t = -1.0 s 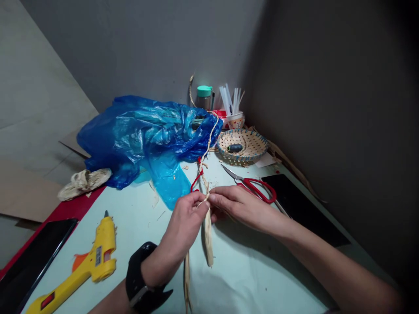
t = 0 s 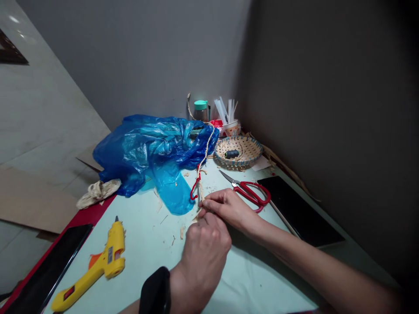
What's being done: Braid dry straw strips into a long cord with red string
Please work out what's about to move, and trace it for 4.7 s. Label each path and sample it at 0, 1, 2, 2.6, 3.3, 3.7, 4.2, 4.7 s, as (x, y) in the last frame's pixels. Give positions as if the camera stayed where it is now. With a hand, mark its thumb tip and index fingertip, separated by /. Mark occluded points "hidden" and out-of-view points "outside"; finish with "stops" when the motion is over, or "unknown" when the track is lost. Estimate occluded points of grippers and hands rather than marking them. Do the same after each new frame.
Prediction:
left hand: (207, 227)/(210, 215) (211, 200)/(209, 206) (202, 205)/(201, 216) (203, 209)/(201, 220) (206, 209)/(201, 219) (203, 207)/(200, 220) (200, 211)/(199, 224) (214, 232)/(216, 235)
right hand: (202, 203)/(204, 216) (203, 197)/(203, 202) (213, 227)/(204, 227) (201, 197)/(198, 194) (202, 191)/(202, 197) (205, 187)/(203, 196) (201, 205)/(206, 218) (202, 207)/(205, 219)

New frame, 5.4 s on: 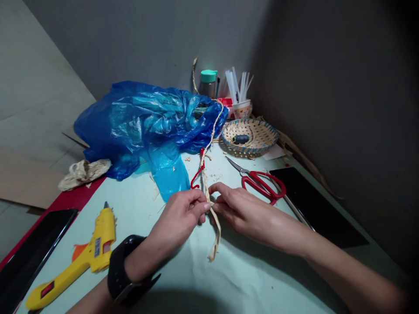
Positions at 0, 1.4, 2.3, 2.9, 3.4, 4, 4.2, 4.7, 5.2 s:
long dry straw strip: (304, 160) (304, 160) (304, 160) (304, 160) (304, 160) (304, 160) (304, 160) (304, 160) (284, 137)
left hand: (209, 203)/(209, 215) (208, 205)/(210, 214) (208, 194)/(205, 212) (214, 193)/(214, 204) (215, 220)/(219, 212) (214, 197)/(217, 201) (218, 203)/(221, 208) (215, 199)/(213, 212) (216, 201)/(214, 210)
right hand: (216, 206)/(211, 205) (205, 200)/(214, 215) (211, 199)/(218, 220) (213, 199)/(219, 218) (214, 201)/(219, 219) (214, 202)/(212, 219) (212, 208)/(212, 224) (216, 213)/(221, 219) (292, 143)/(289, 142)

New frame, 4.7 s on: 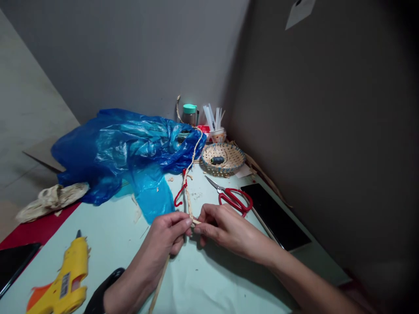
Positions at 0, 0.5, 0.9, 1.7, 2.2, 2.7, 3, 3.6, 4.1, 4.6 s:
braided straw cord with red string: (189, 204) (188, 200) (188, 201) (189, 203) (190, 201) (187, 202) (186, 203) (187, 208) (187, 205) (182, 209)
long dry straw strip: (265, 176) (250, 159) (270, 169) (224, 283) (228, 295) (216, 296) (197, 295) outside outside (254, 301)
left hand: (195, 215)/(193, 229) (196, 217)/(195, 227) (197, 217)/(197, 228) (195, 217)/(198, 229) (197, 219)/(201, 224) (196, 219)/(198, 224) (195, 220)/(197, 226) (195, 227)/(198, 236) (197, 229)/(200, 227) (187, 233)/(188, 225)
right hand: (196, 228)/(200, 235) (255, 164)/(254, 163) (262, 147)/(262, 151) (206, 228)/(207, 236) (203, 229)/(207, 239) (201, 234)/(207, 244) (205, 226)/(203, 235) (198, 244)/(194, 249) (194, 246)/(195, 250) (185, 237)/(182, 239)

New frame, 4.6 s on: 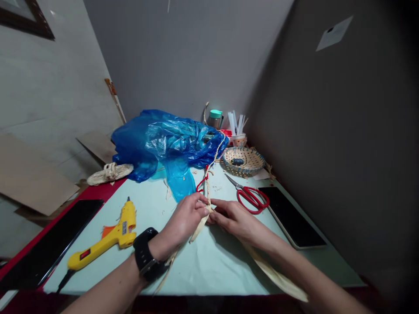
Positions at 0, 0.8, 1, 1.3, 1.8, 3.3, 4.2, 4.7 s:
long dry straw strip: (265, 266) (256, 267) (253, 267) (254, 268) (255, 270) (269, 288) (185, 266) (189, 264)
left hand: (211, 211)/(212, 206) (208, 211)/(208, 215) (207, 208)/(208, 217) (209, 211)/(210, 220) (208, 219)/(212, 221) (213, 213)/(212, 227) (215, 213)/(219, 208) (211, 213)/(212, 215)
right hand: (210, 213)/(206, 215) (211, 210)/(211, 220) (211, 206)/(214, 220) (209, 208)/(213, 223) (211, 210)/(214, 225) (216, 215)/(220, 228) (212, 208)/(209, 215) (215, 212)/(214, 228)

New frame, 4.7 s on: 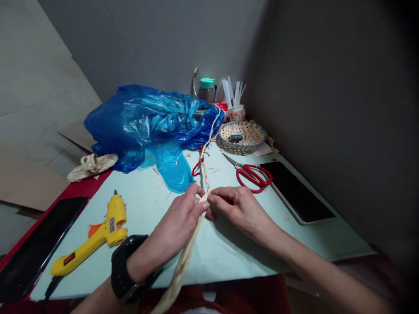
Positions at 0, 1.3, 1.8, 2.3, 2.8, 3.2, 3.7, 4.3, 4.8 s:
long dry straw strip: (185, 257) (188, 261) (165, 259) (165, 266) (166, 265) (164, 272) (155, 289) (186, 272) (210, 259)
left hand: (207, 199)/(209, 201) (211, 208)/(211, 197) (211, 201)/(207, 205) (211, 202)/(212, 213) (208, 200)/(210, 207) (206, 201)/(206, 206) (206, 206)/(206, 203) (211, 219)/(216, 219) (211, 200)/(209, 196)
right hand: (211, 198)/(212, 215) (214, 201)/(215, 215) (213, 202)/(212, 204) (221, 206)/(223, 218) (208, 232)/(205, 235) (205, 199)/(199, 202) (208, 202)/(206, 209) (211, 203)/(209, 209) (213, 197)/(212, 207)

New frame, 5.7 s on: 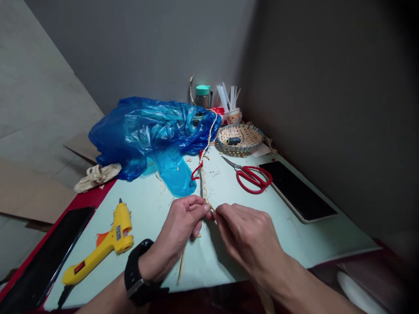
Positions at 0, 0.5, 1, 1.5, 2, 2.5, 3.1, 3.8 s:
braided straw cord with red string: (205, 188) (203, 185) (204, 180) (205, 183) (205, 183) (202, 182) (204, 184) (200, 175)
long dry straw strip: (265, 298) (249, 266) (236, 240) (224, 232) (223, 225) (224, 224) (219, 227) (218, 224)
red-handled scissors: (249, 176) (249, 176) (249, 176) (249, 176) (249, 176) (249, 176) (249, 176) (242, 171)
left hand: (211, 204)/(212, 211) (210, 205)/(210, 206) (210, 199)/(205, 183) (210, 200)/(204, 186) (211, 202)/(208, 198) (210, 198)/(206, 197) (207, 199)/(207, 197) (202, 191)/(203, 191)
right hand: (220, 217)/(221, 227) (207, 246)/(205, 247) (207, 197)/(200, 202) (209, 200)/(211, 206) (212, 195)/(212, 203) (208, 192)/(211, 200) (211, 197)/(213, 207) (242, 174)/(246, 175)

